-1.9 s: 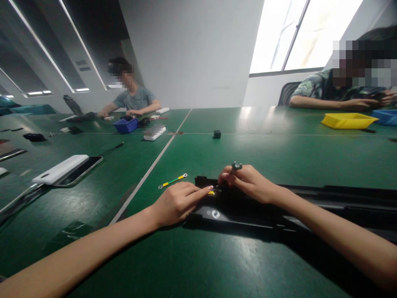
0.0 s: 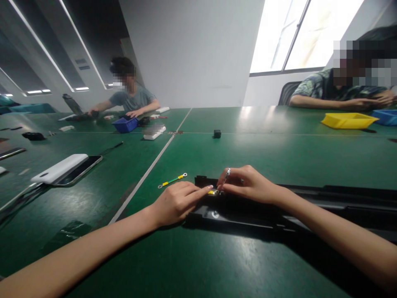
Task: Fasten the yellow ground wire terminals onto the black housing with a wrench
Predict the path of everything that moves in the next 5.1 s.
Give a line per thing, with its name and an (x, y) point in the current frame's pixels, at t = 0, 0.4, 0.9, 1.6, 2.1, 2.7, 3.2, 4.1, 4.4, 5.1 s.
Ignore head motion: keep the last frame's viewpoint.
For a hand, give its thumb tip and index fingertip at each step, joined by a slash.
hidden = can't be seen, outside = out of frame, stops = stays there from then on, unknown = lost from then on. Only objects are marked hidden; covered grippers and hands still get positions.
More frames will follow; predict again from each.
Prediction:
right hand: (220, 187)/(221, 189) (222, 187)/(221, 189) (221, 186)/(219, 187) (223, 184)/(218, 188) (222, 185)/(217, 189) (222, 182)/(219, 188) (224, 180)/(220, 186) (222, 183)/(217, 185) stops

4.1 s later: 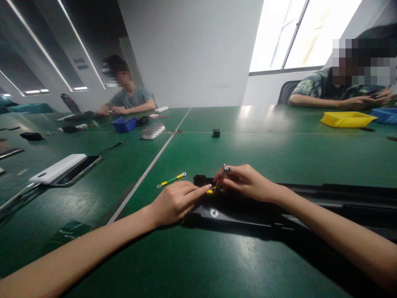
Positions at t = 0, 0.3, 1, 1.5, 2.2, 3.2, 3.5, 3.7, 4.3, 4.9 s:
right hand: (220, 182)/(216, 184) (220, 182)/(218, 184) (221, 183)/(220, 186) (220, 184)/(221, 185) (223, 173)/(221, 180) (221, 181)/(218, 187) (221, 181)/(218, 186) (221, 181)/(219, 186) (220, 179)/(221, 184) (221, 177)/(219, 182)

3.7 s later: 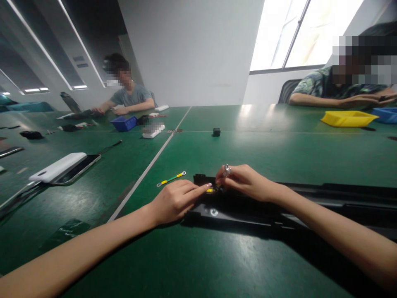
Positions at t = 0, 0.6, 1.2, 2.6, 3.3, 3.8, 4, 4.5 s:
right hand: (220, 180)/(219, 185) (219, 178)/(220, 183) (221, 176)/(219, 180) stops

